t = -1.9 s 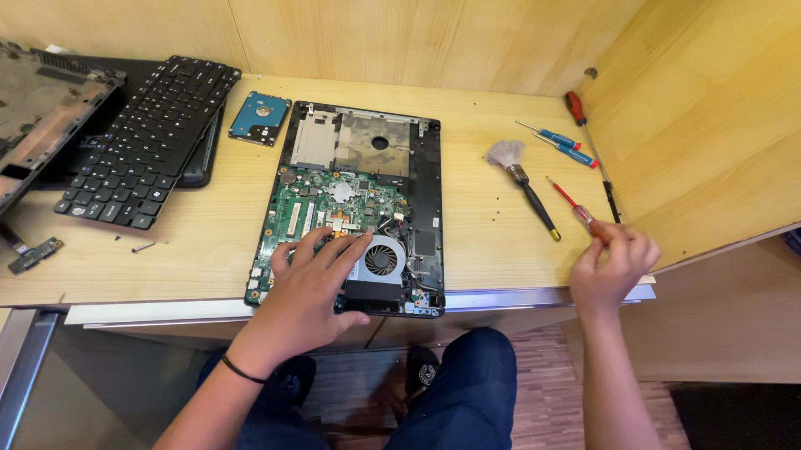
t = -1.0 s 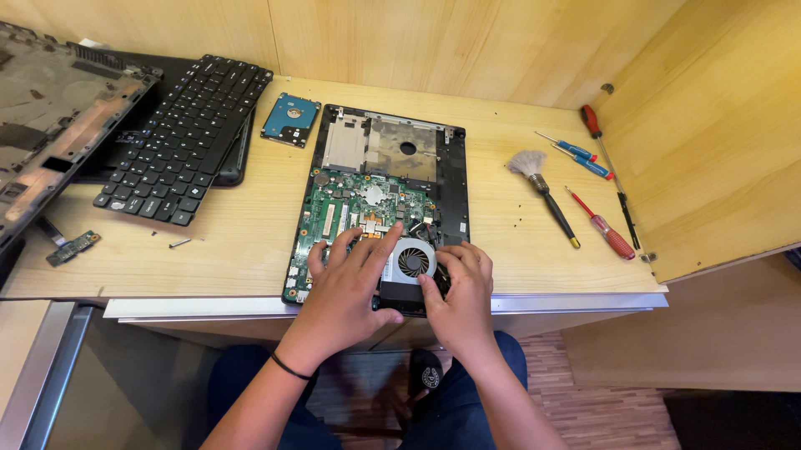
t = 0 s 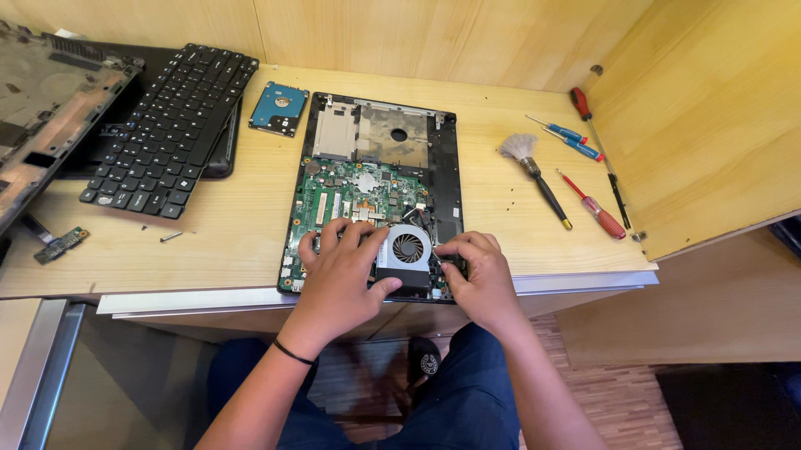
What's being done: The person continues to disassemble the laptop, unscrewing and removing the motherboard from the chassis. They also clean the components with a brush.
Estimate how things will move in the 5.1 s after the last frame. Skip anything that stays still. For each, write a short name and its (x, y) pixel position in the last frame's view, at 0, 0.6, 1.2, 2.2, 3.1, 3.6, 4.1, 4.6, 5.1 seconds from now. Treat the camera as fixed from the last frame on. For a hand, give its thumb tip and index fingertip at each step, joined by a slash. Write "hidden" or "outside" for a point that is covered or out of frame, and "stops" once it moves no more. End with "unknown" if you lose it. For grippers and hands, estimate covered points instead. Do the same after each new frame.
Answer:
open laptop chassis with motherboard: (373, 195) (373, 195) (373, 195) (372, 207) (391, 216) (400, 233) (411, 256) stops
red screwdriver with red shaft: (595, 207) (595, 207) (595, 207) (595, 207) (595, 207) (595, 207) (595, 207) (592, 204) (560, 207)
silver laptop cooling fan: (407, 249) (407, 248) (405, 248) (396, 260) (328, 230) (326, 236) (336, 245) stops
left hand: (395, 284)/(386, 232) (394, 270)/(376, 234) (412, 307)/(380, 230) (395, 324)/(372, 239) (316, 261)/(319, 211) (317, 272)/(339, 207) (313, 271)/(350, 221) (344, 276)/(348, 249) (319, 269)/(332, 257)
right hand: (443, 267)/(436, 253) (408, 250)/(409, 227) (403, 247)/(406, 223) (434, 138)/(437, 113) (501, 236)/(505, 215) (507, 289)/(516, 264) (499, 337)/(507, 310) (584, 205)/(586, 194) (555, 224)/(554, 196)

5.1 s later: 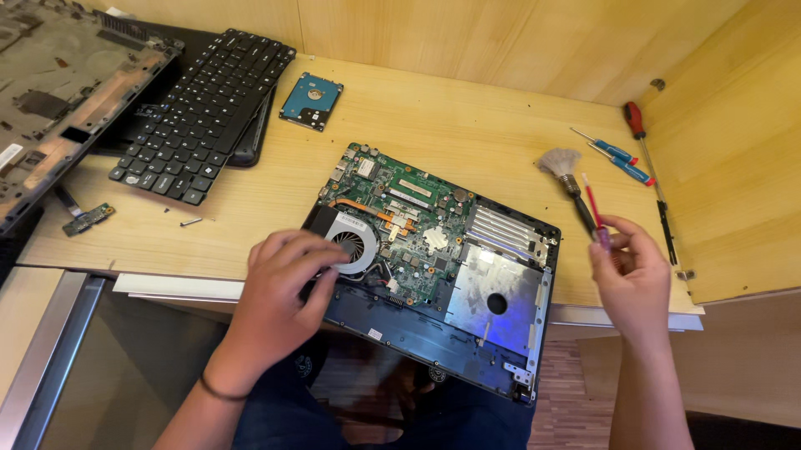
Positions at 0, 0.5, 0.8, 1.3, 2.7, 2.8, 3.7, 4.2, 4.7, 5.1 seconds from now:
red screwdriver with red shaft: (602, 233) (549, 280) (539, 260) (451, 215) (417, 192) (418, 192) (386, 214) (382, 207) (378, 200) (375, 194)
left hand: (334, 272)/(348, 262) (361, 234)/(376, 236) (364, 233)/(380, 236) (362, 232)/(373, 241) (357, 229)/(378, 231) (356, 229)/(377, 231) (354, 219)/(377, 215) (395, 212)/(395, 204) (374, 208)/(375, 217) (403, 209)/(384, 210)
right hand: (593, 250)/(596, 220) (563, 284)/(588, 252) (555, 259)/(577, 230) (457, 215)/(479, 183) (410, 195)/(422, 162) (408, 195)/(420, 163) (406, 197)/(404, 197) (429, 203)/(384, 200) (366, 196)/(371, 204) (397, 187)/(407, 178)

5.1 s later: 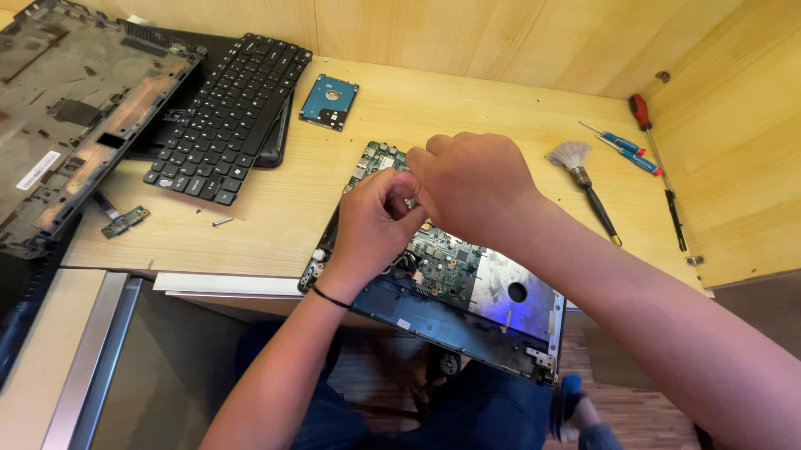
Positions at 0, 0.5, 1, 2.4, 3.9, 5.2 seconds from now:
red screwdriver with red shaft: (403, 191) hidden hidden (471, 176) (506, 164) (506, 164)
left hand: (430, 204)/(413, 206) (401, 209)/(396, 214) (388, 208)/(395, 211) (395, 209)/(402, 198) (371, 273)/(403, 219) (371, 274)/(401, 223)
right hand: (423, 184)/(434, 175) (431, 201)/(411, 204) (418, 195)/(406, 199) (482, 164)/(478, 156) (478, 308)/(474, 285) (493, 340)/(489, 321)

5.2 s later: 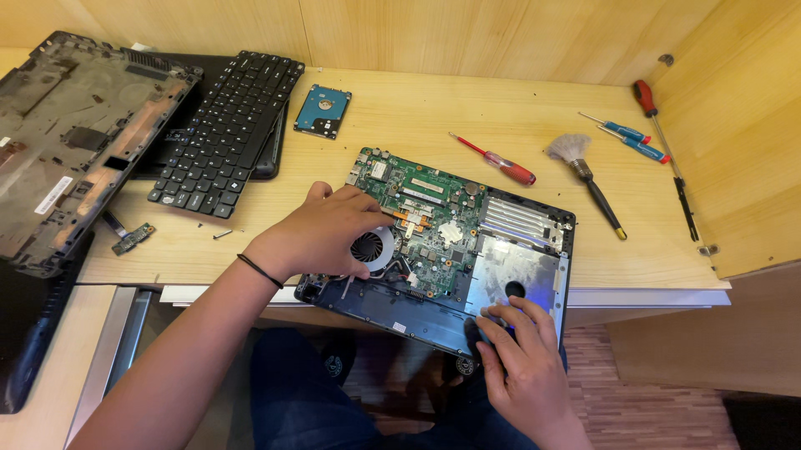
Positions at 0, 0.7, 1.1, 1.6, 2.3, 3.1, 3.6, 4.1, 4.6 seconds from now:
left hand: (363, 279)/(390, 227) (365, 278)/(394, 240) (369, 282)/(390, 234) (369, 282)/(392, 238) (366, 287)/(390, 233) (383, 279)/(384, 241) (386, 272)/(387, 230) (354, 236)/(364, 211) (346, 233)/(350, 212)
right hand: (483, 342)/(478, 322) (488, 337)/(481, 324) (490, 332)/(485, 320) (487, 335)/(482, 320) (418, 245)/(414, 242) (402, 249)/(399, 246) (401, 243)/(405, 247) (399, 232)/(395, 227) (395, 230)/(393, 227)

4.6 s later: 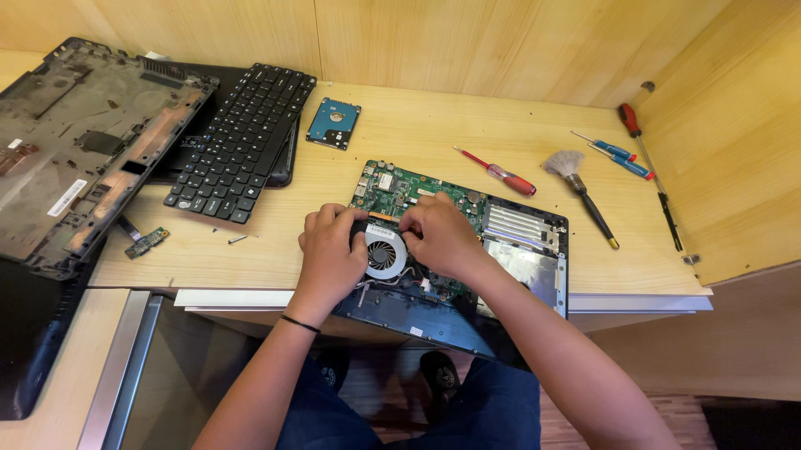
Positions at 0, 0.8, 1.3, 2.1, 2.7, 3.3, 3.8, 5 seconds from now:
left hand: (360, 240)/(364, 219) (361, 240)/(366, 218) (374, 188)/(377, 185) (354, 183)/(361, 178) (348, 197)/(352, 192) (348, 202)/(361, 205) (381, 175)/(391, 171) (391, 213)/(399, 199)
right hand: (407, 238)/(405, 234) (421, 229)/(419, 226) (493, 222)/(489, 217) (441, 238)/(438, 236) (409, 239)/(404, 235) (410, 241)/(407, 236) (410, 239)/(405, 234) (438, 247)/(429, 251)

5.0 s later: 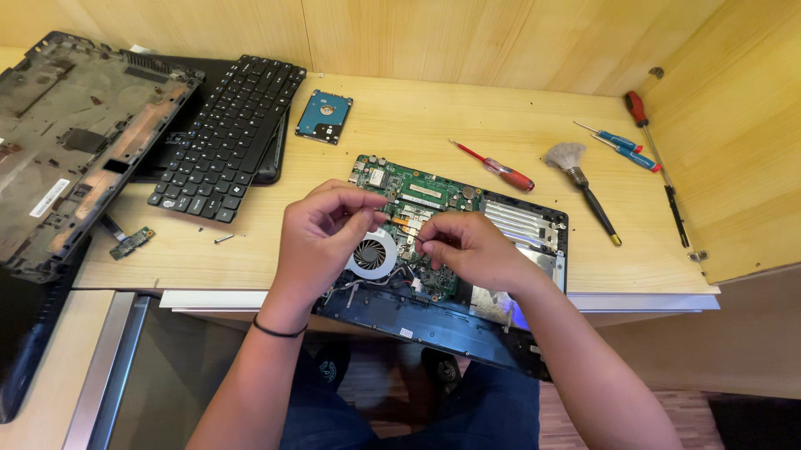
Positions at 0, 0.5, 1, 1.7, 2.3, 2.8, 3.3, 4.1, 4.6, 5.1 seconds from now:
left hand: (372, 213)/(380, 199) (354, 275)/(362, 267) (376, 285)/(388, 256) (375, 290)/(385, 243) stops
right hand: (426, 247)/(417, 251) (420, 243)/(413, 241) (465, 291)/(427, 304) (402, 250)/(405, 248) (400, 249)/(406, 251) (407, 245)/(405, 243) (406, 254)/(403, 248) (403, 247)/(405, 252) (399, 256)/(405, 256) (404, 254)/(400, 242)

